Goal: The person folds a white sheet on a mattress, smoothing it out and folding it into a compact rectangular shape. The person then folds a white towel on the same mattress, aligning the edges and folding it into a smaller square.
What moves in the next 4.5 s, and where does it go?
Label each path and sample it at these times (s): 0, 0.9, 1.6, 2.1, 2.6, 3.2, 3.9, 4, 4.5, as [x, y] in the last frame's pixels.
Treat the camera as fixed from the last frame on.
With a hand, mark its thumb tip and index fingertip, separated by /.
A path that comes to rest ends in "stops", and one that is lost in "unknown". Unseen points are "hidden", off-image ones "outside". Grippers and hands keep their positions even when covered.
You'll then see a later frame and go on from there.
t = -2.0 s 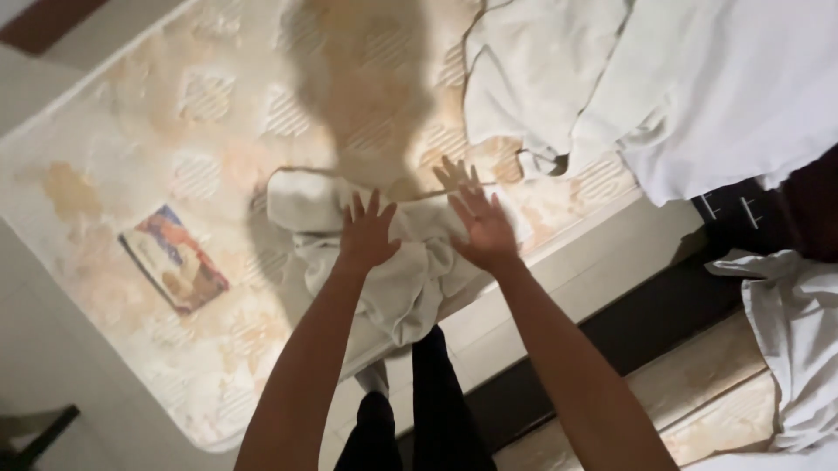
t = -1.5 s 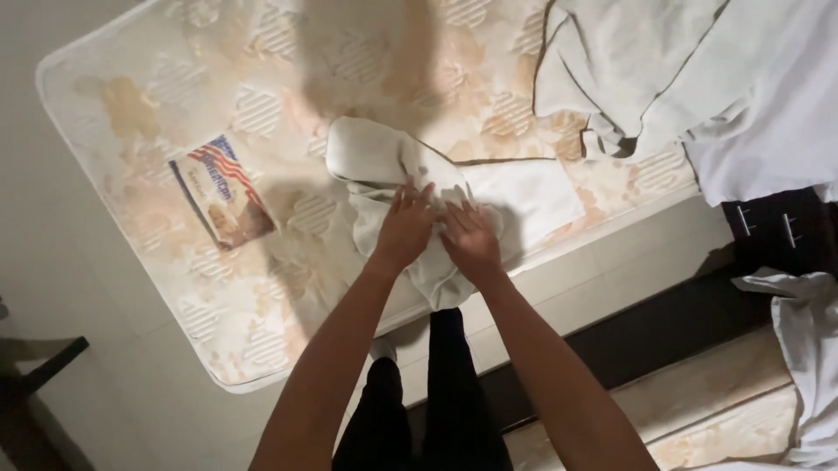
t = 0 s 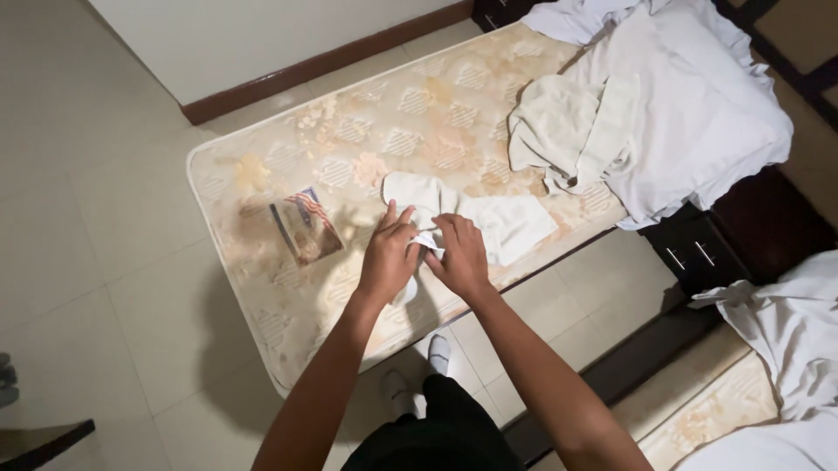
white towel: [452, 225] [457, 199] [449, 204] [461, 199] [469, 195] [415, 196] [378, 222] stops
left hand: [415, 242]/[415, 234] [408, 199]/[402, 187] [400, 182]/[405, 171] [432, 197]/[431, 193] [438, 192]/[438, 183] [353, 199]/[357, 185] [362, 209]/[372, 186] [361, 209]/[375, 192] [338, 198]/[348, 182]
right hand: [429, 252]/[433, 218] [423, 200]/[413, 174] [464, 203]/[450, 179] [461, 189]/[441, 167] [459, 185]/[454, 143] [436, 194]/[425, 176] [383, 208]/[373, 170] [383, 210]/[375, 175] [424, 217]/[420, 187]

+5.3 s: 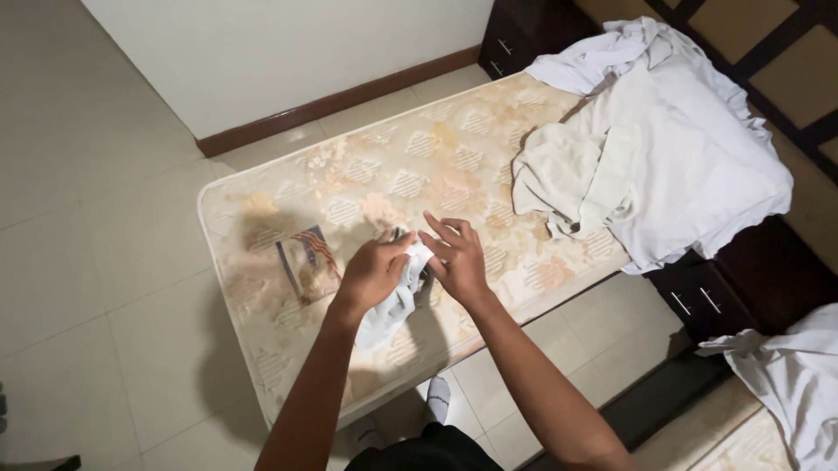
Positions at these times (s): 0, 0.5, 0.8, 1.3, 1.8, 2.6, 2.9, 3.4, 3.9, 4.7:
white towel: [403, 285] [412, 284] [407, 287] [405, 298] [414, 296] [415, 291] [415, 295] [411, 302] [411, 308] [412, 310]
left hand: [402, 252]/[410, 231] [411, 265]/[422, 251] [400, 265]/[410, 249] [381, 297]/[397, 284] [412, 292]/[423, 282] [412, 287]/[422, 278] [414, 289]/[421, 278] [407, 298]/[405, 293] [408, 297]/[409, 292] [396, 288]/[393, 274]
right hand: [432, 259]/[420, 233] [430, 265]/[429, 231] [427, 275]/[431, 246] [469, 248]/[465, 237] [440, 257]/[437, 249] [421, 304]/[425, 275] [427, 293]/[432, 279] [433, 299]/[439, 289] [434, 305]/[442, 298] [444, 285]/[434, 273]

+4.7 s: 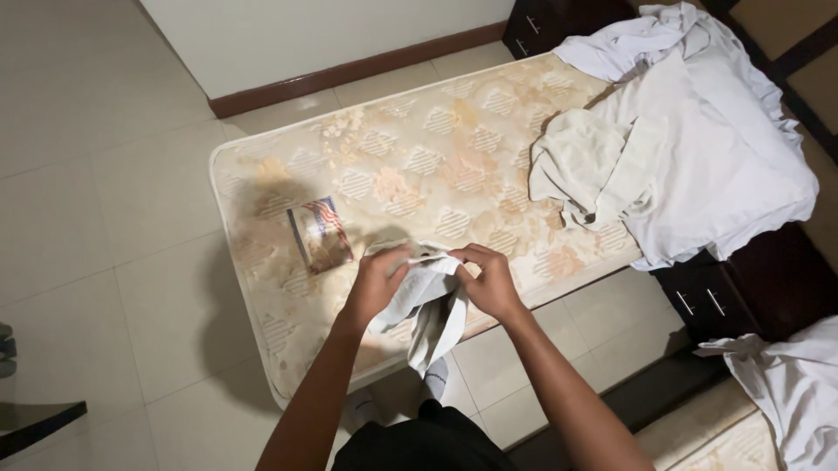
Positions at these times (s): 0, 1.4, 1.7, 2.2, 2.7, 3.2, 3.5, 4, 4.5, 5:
white towel: [426, 290] [431, 293] [434, 291] [440, 291] [461, 294] [484, 287] [502, 282] [513, 272] [509, 262] [515, 255]
left hand: [410, 267]/[408, 253] [450, 252]/[459, 242] [453, 254]/[462, 245] [463, 260]/[467, 251] [488, 263]/[487, 263] [506, 277]/[507, 263] [525, 276]/[521, 266] [514, 282]/[505, 277] [473, 267]/[474, 261] [427, 251]/[423, 248]
right hand: [460, 268]/[450, 255] [462, 255]/[468, 252] [463, 256]/[469, 251] [475, 262]/[474, 251] [493, 271]/[494, 257] [533, 271]/[529, 256] [558, 271]/[556, 254] [586, 260]/[582, 245] [598, 247]/[599, 233] [636, 219]/[639, 210]

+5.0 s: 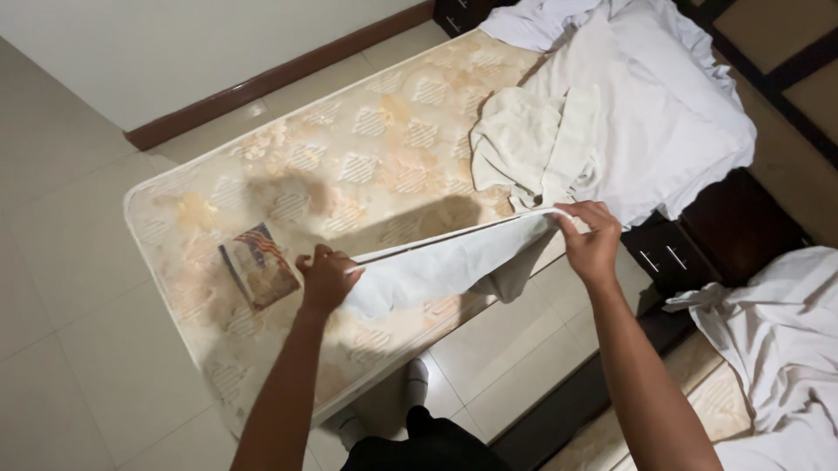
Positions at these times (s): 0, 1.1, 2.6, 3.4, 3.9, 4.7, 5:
white towel: [445, 266] [428, 239] [423, 223] [424, 229] [420, 206] [396, 226] [396, 237]
left hand: [360, 272]/[354, 270] [329, 240]/[323, 240] [312, 229]/[311, 228] [292, 238]/[291, 241] [283, 178]/[276, 182] [240, 230]/[245, 217] [245, 236]/[245, 232]
right hand: [556, 214]/[557, 204] [548, 171]/[551, 168] [560, 148]/[563, 146] [556, 154]/[562, 151] [573, 137]/[579, 135] [538, 189]/[544, 185] [537, 193]/[537, 193]

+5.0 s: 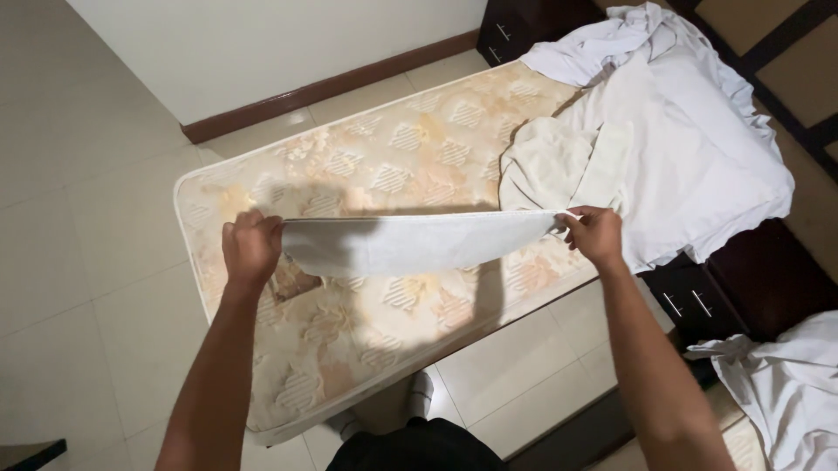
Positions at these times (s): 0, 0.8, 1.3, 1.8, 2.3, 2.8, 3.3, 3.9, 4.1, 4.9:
white towel: [419, 243] [418, 242] [421, 247] [411, 221] [394, 198] [394, 198] [397, 204] [402, 204] [403, 208] [412, 213]
left hand: [280, 226]/[281, 222] [300, 233]/[293, 227] [321, 237]/[312, 240] [329, 189]/[323, 184] [359, 229]/[348, 206] [380, 279]/[373, 252] [368, 257]/[372, 250] [381, 246]/[378, 233] [384, 248]/[379, 234] [469, 293]/[473, 271]
right hand: [560, 217]/[560, 217] [560, 216]/[558, 216] [535, 211]/[533, 211] [500, 172]/[501, 162] [478, 224]/[482, 210] [462, 263]/[465, 241] [474, 254]/[467, 244] [463, 262]/[462, 243] [450, 262]/[456, 250] [486, 302]/[491, 296]

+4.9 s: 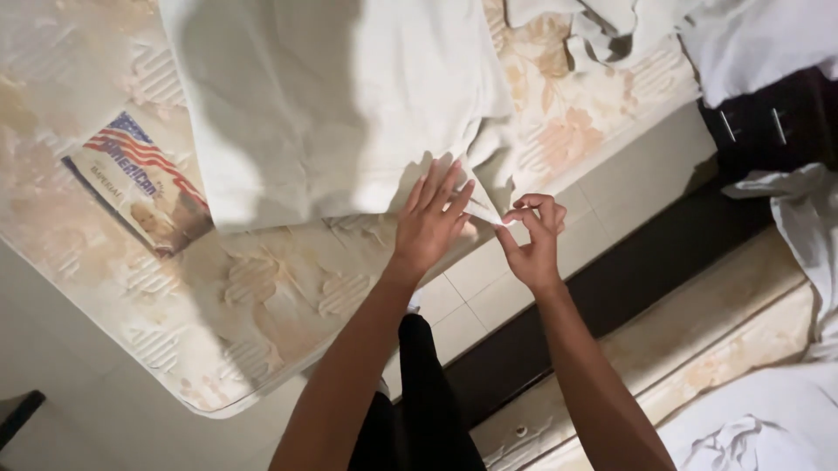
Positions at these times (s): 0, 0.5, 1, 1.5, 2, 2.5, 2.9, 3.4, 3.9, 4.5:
white towel: [334, 92] [345, 115] [343, 130] [328, 129] [310, 75] [299, 71] [297, 92] [280, 132] [268, 158] [287, 156]
left hand: [467, 218]/[472, 182] [485, 261]/[488, 234] [357, 270]/[344, 245] [261, 243]/[256, 213] [218, 143]/[195, 130] [209, 162]/[164, 157] [197, 196]/[195, 201] [204, 284]/[179, 270] [236, 292]/[220, 275] [212, 308]/[206, 305]
right hand: [496, 229]/[505, 220] [504, 249]/[509, 245] [487, 242]/[492, 219] [340, 222]/[318, 196] [323, 137]/[309, 120] [304, 171]/[292, 128] [318, 170]/[300, 144] [316, 235]/[297, 204] [251, 280]/[236, 265] [277, 291]/[264, 259]

